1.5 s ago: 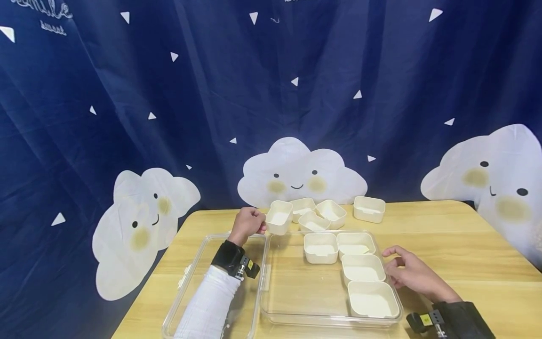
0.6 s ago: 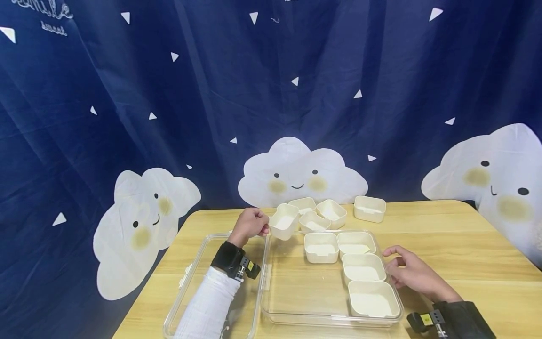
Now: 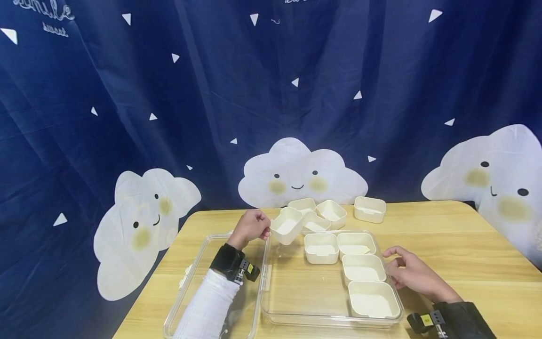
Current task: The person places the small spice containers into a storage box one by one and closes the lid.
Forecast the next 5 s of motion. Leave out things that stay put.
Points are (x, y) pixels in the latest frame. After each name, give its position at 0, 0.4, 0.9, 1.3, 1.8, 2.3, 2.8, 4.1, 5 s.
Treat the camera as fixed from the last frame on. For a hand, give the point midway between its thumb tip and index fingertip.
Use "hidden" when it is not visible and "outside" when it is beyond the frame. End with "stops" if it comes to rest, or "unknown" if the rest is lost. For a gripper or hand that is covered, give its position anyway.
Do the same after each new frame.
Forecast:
small cream spice container: (287, 225) (290, 228) (293, 232) (295, 235) (298, 239) (302, 244) (304, 250) (310, 260) (313, 269)
left hand: (267, 225) (270, 228) (273, 231) (274, 233) (278, 236) (280, 239) (283, 243) (289, 251) (293, 258)

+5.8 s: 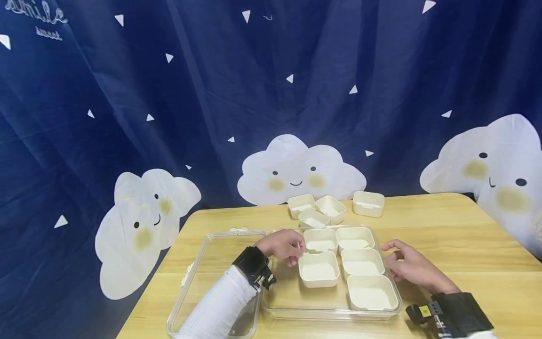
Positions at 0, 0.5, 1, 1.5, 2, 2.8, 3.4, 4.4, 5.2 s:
left hand: (301, 257) (303, 256) (300, 257) (295, 263) (295, 275) (302, 276) (318, 273) (332, 278) (340, 280)

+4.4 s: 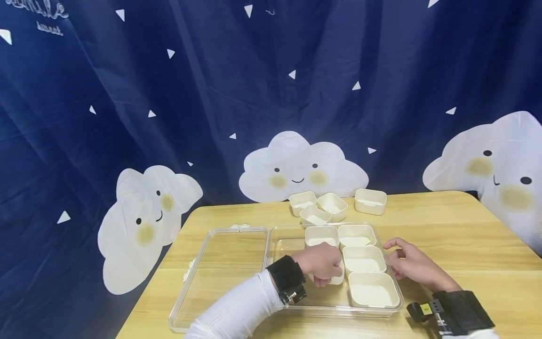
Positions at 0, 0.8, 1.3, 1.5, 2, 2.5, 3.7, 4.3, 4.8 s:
left hand: (334, 276) (342, 278) (343, 276) (343, 276) (342, 275) (336, 257) (303, 213) (298, 216) (303, 219)

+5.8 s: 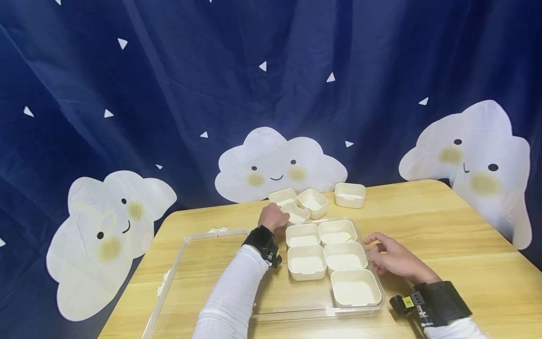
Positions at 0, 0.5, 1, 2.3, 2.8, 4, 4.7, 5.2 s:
small cream spice container: (296, 214) (293, 212) (290, 209) (286, 211) (290, 217) (298, 234) (297, 243) (298, 252)
left hand: (282, 219) (280, 217) (276, 208) (270, 200) (279, 205) (291, 218) (294, 225) (298, 232)

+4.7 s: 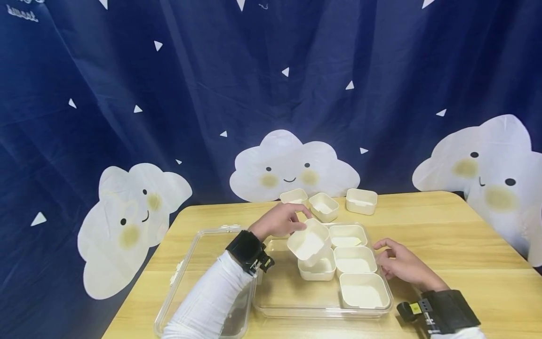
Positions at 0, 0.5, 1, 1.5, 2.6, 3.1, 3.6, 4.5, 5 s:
small cream spice container: (309, 242) (311, 250) (313, 258) (316, 267) (318, 283) (319, 286) stops
left hand: (307, 224) (311, 231) (316, 239) (322, 247) (327, 265) (328, 270) (328, 273) (324, 275) (324, 277)

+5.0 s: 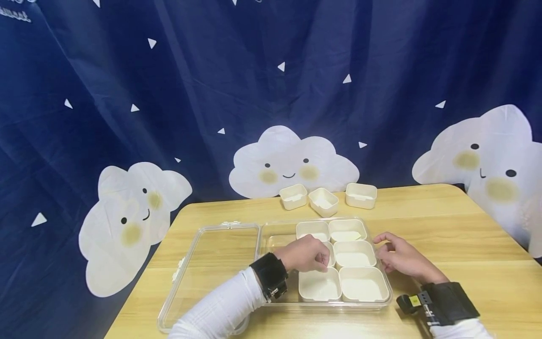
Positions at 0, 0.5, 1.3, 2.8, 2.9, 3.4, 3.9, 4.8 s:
left hand: (323, 272) (323, 265) (265, 231) (258, 253) stops
right hand: (375, 252) (375, 252) (374, 252) (380, 219) (380, 216) (378, 201) (382, 196) (376, 194)

